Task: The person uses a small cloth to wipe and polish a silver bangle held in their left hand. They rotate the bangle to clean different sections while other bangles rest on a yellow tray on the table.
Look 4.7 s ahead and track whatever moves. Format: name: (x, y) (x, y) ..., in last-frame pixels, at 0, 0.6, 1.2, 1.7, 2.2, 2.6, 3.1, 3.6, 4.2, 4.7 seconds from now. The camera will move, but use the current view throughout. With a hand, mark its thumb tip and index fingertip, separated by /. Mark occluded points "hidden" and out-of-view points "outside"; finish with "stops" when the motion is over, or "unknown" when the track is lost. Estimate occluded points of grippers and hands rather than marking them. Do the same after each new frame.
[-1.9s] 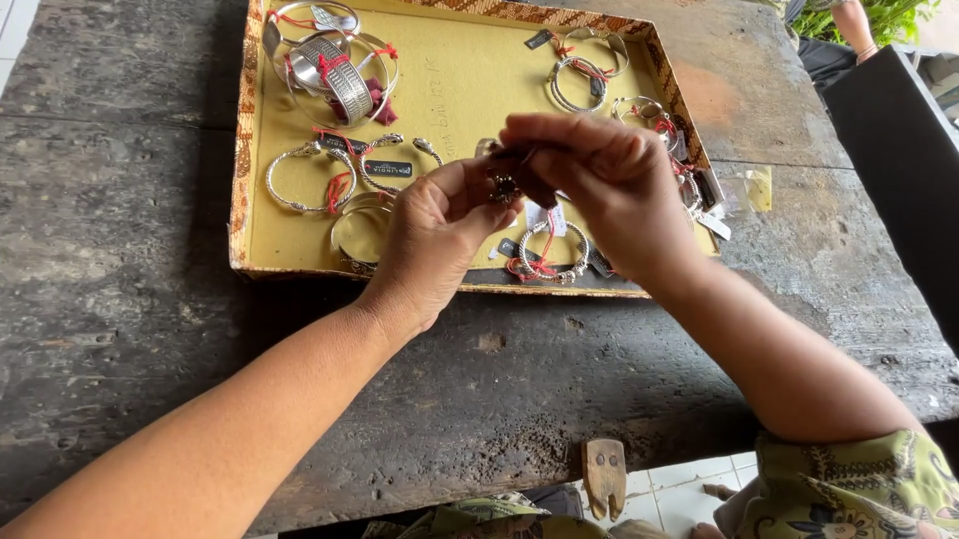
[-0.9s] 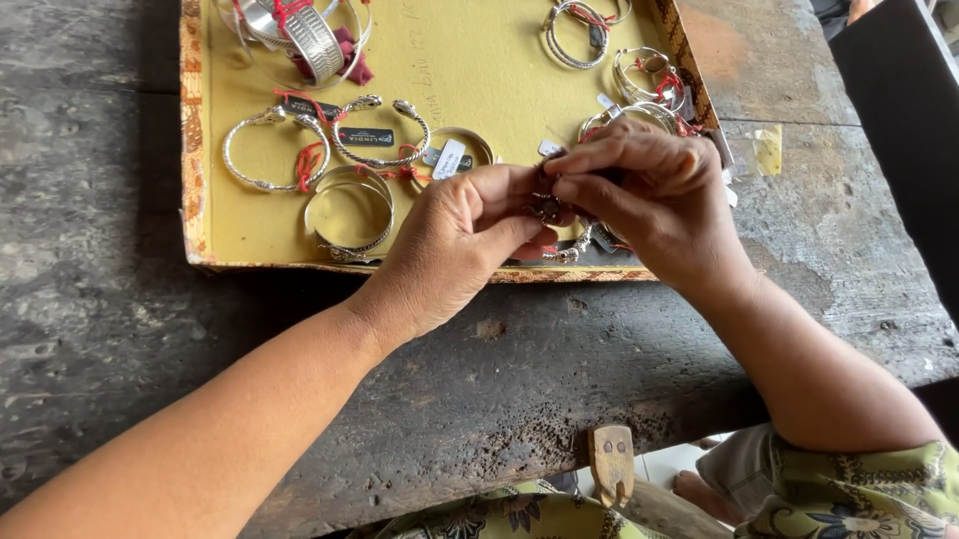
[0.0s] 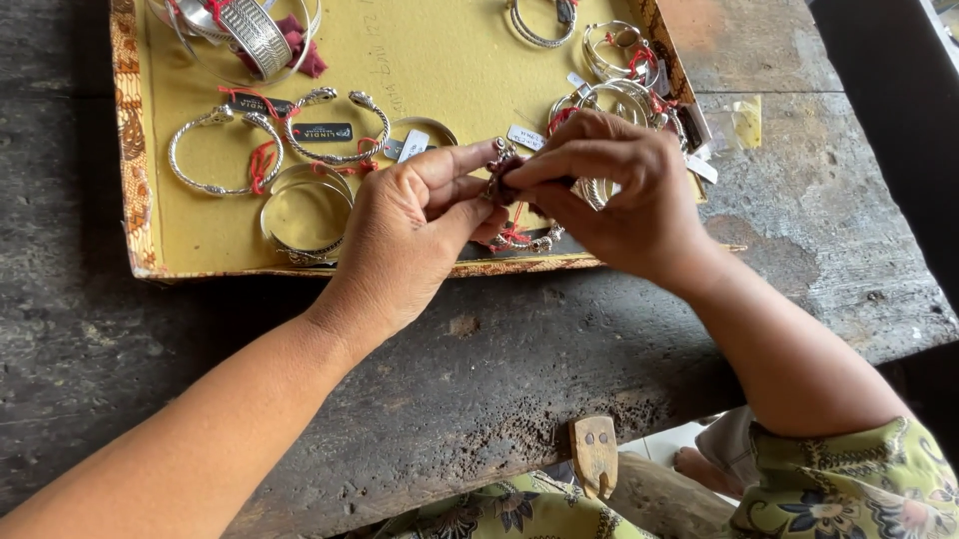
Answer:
silver bangle with red stones: (501, 168) (501, 160) (513, 158) (510, 169) (498, 176) (507, 182) (529, 186) (515, 191) (506, 180) (500, 178)
small maroon polishing cloth: (508, 180) (501, 185) (560, 143) (564, 124) (515, 163) (529, 167) (542, 144) (532, 158) (524, 166) (512, 170)
left hand: (502, 198)/(511, 148) (495, 194)/(506, 158) (516, 206)/(511, 171) (511, 203)/(521, 166) (513, 202)/(521, 162) (513, 204)/(519, 170) (523, 227)/(530, 199) (514, 221)/(523, 196) (510, 200)/(519, 166) (507, 200)/(516, 190)
right hand: (518, 188)/(510, 176) (508, 195)/(496, 186) (548, 130)/(534, 119) (562, 115)/(562, 102) (523, 164)/(504, 156) (539, 159)/(519, 150) (561, 137)/(533, 126) (552, 147)/(528, 139) (539, 154)/(515, 141) (521, 166)/(509, 154)

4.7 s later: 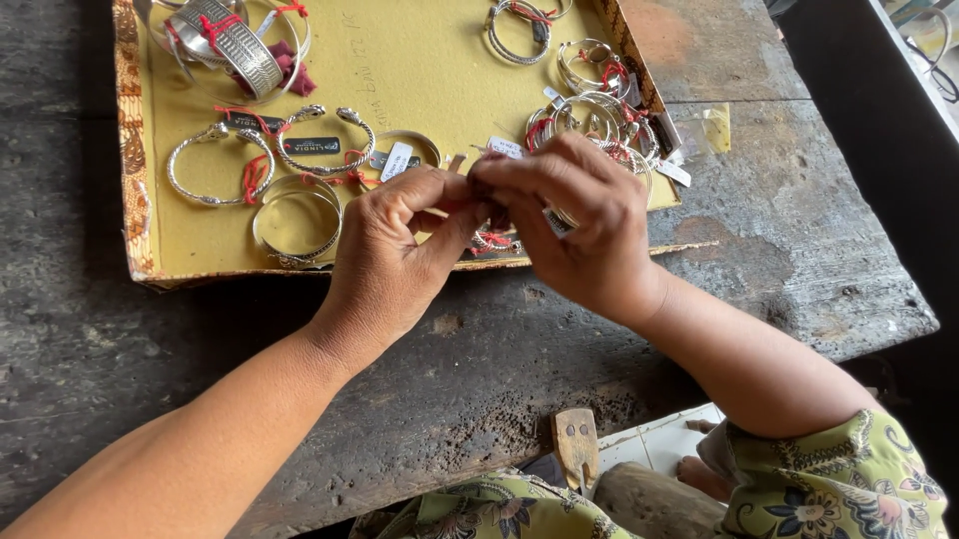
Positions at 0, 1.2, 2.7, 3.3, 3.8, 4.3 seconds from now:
silver bangle with red stones: (479, 192) (484, 190) (496, 190) (478, 187) (506, 192) (509, 190)
small maroon polishing cloth: (489, 183) (488, 167) (487, 163) (491, 154) (496, 158) (505, 168)
left hand: (487, 211)/(495, 202) (490, 211)/(488, 230) (504, 214)/(511, 220) (494, 204)/(506, 227) (508, 226)/(513, 223) (514, 210)/(512, 225)
right hand: (497, 179)/(485, 169) (504, 179)/(472, 140) (502, 168)/(490, 146) (493, 190)/(482, 159) (496, 167)/(492, 144) (506, 168)/(504, 153)

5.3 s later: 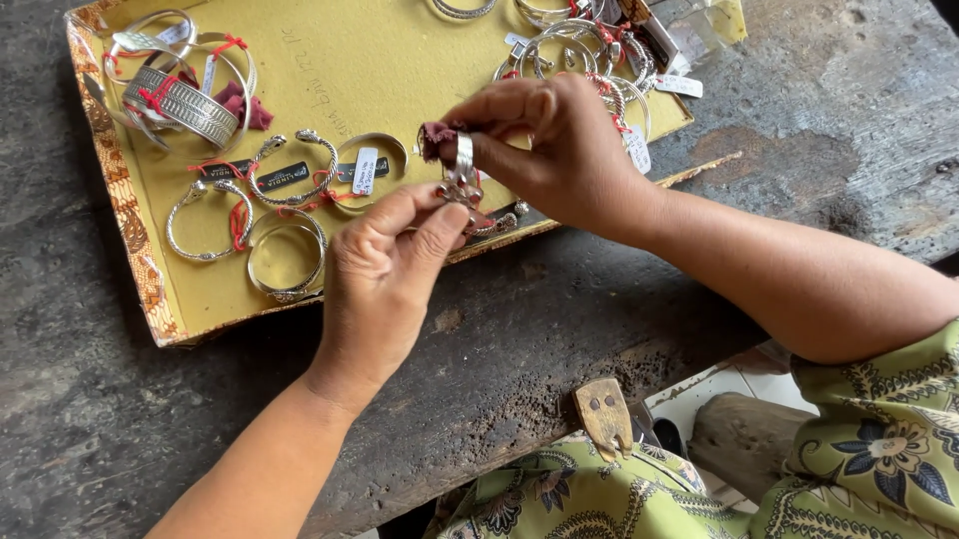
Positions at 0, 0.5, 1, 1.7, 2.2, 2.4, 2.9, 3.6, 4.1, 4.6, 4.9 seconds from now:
silver bangle with red stones: (462, 174) (464, 186) (441, 186) (438, 189) (450, 188) (438, 189) (436, 190) (438, 195) (444, 185) (445, 183) (428, 186)
small maroon polishing cloth: (441, 142) (438, 154) (434, 159) (436, 159) (440, 153) (429, 161) (433, 159) (428, 160) (432, 154) (425, 146) (414, 156)
left hand: (462, 214)/(474, 206) (468, 222)/(468, 211) (445, 205)/(460, 217) (444, 204)/(464, 218) (451, 214)/(463, 220) (441, 209)/(456, 214) (441, 206)/(459, 218) (447, 211)/(460, 212) (444, 211)/(455, 215) (449, 219)/(458, 208) (435, 205)/(446, 213)
right hand: (452, 140)/(436, 129) (435, 166)/(430, 161) (433, 174)/(425, 147) (448, 179)/(425, 150) (429, 156)/(419, 143) (428, 175)/(423, 145) (441, 188)/(423, 158) (443, 180)/(422, 155) (429, 150)/(418, 143) (445, 141)/(426, 134) (421, 174)/(409, 148)

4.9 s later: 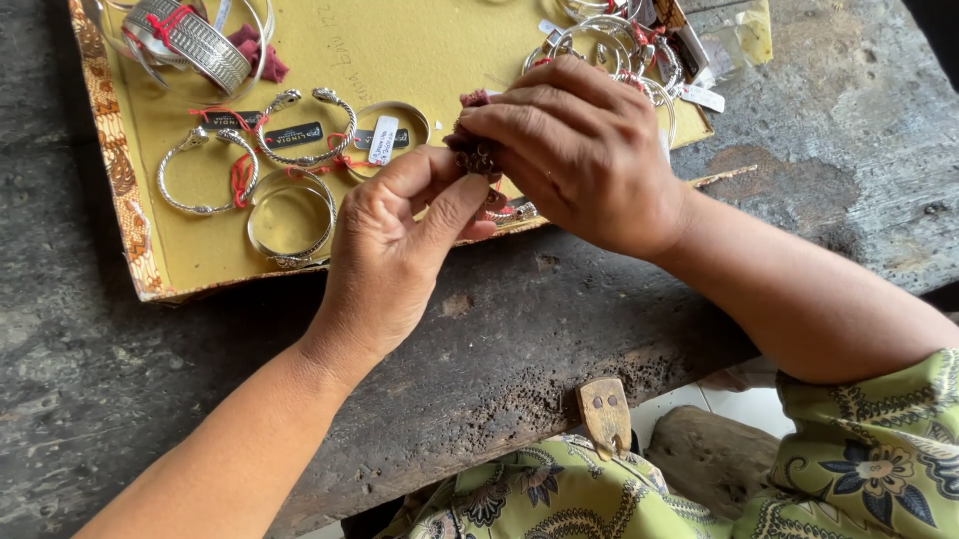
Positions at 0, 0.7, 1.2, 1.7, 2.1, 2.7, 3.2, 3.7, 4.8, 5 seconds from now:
silver bangle with red stones: (478, 160) (477, 157) (406, 125) (396, 131) (418, 159) (451, 156) (442, 176) (441, 183) (464, 187) (454, 212)
small maroon polishing cloth: (470, 127) (470, 125) (481, 99) (437, 159) (469, 176) (501, 78) (461, 162) (447, 177) (470, 127) (448, 192)
left hand: (484, 180)/(490, 190) (486, 188)/(486, 197) (405, 148)/(398, 131) (388, 140)/(388, 129) (425, 161)/(337, 62) (437, 174)/(443, 172) (462, 193)/(475, 183) (466, 198)/(466, 215) (474, 227)/(465, 233) (482, 239)/(484, 251)
right hand: (475, 147)/(467, 118) (483, 129)/(468, 114) (498, 99)/(476, 77) (426, 196)/(424, 139) (459, 207)/(451, 186) (502, 98)/(479, 79) (463, 146)/(441, 118) (447, 175)/(423, 140) (447, 148)/(425, 143) (448, 181)/(407, 153)

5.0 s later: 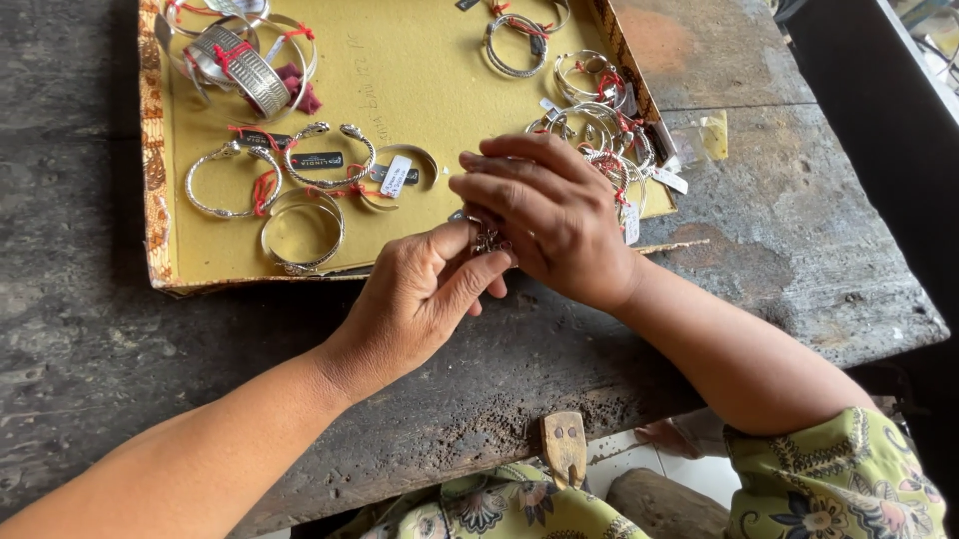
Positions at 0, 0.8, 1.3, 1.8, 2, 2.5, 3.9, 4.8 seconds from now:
silver bangle with red stones: (484, 235) (495, 217) (501, 218) (497, 222) (503, 218) (503, 226) (508, 233) (499, 230)
small maroon polishing cloth: (487, 216) (508, 182) (520, 178) (501, 194) (512, 180) (513, 190) (519, 192) (513, 211)
left hand: (506, 260)/(503, 272) (490, 245)/(506, 254) (493, 239)/(504, 241) (493, 238)/(476, 270) (493, 241)/(509, 266) (496, 250)/(511, 268) (498, 261)/(509, 280) (493, 239)/(519, 269)
right hand: (490, 207)/(457, 180) (489, 190)/(478, 181) (498, 185)/(484, 187) (501, 188)/(487, 179) (509, 189)/(484, 189) (510, 194)/(479, 194) (499, 201)/(484, 212) (499, 200)/(497, 181)

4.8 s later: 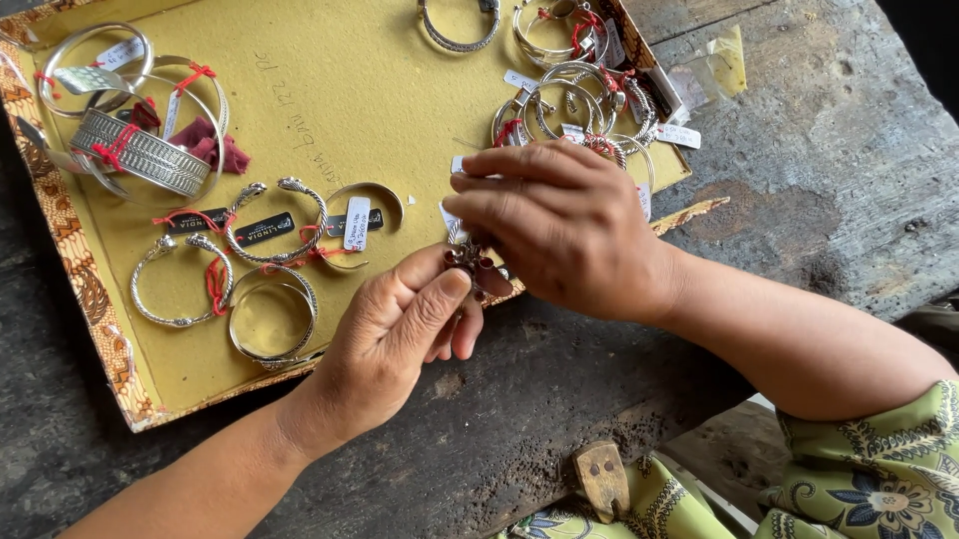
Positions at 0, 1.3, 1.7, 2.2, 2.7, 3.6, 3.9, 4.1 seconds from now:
silver bangle with red stones: (469, 258) (466, 263) (481, 263) (475, 261) (468, 263) (461, 237) (453, 247) (452, 261)
small maroon polishing cloth: (479, 235) hidden (480, 208) (479, 210) (472, 230) (501, 188) (481, 231) (484, 248)
left hand: (463, 278)/(504, 293) (460, 291)/(506, 297) (474, 303)/(510, 307) (468, 300)/(504, 309) (462, 292)/(496, 303) (445, 266)/(490, 274) (452, 272)/(481, 278) (462, 279)/(491, 227)
right hand: (459, 227)/(452, 203) (485, 253)/(449, 215) (452, 236)/(436, 265) (452, 231)/(445, 250) (467, 225)/(444, 222) (488, 223)/(445, 218) (499, 236)/(433, 183) (476, 273)/(434, 241)

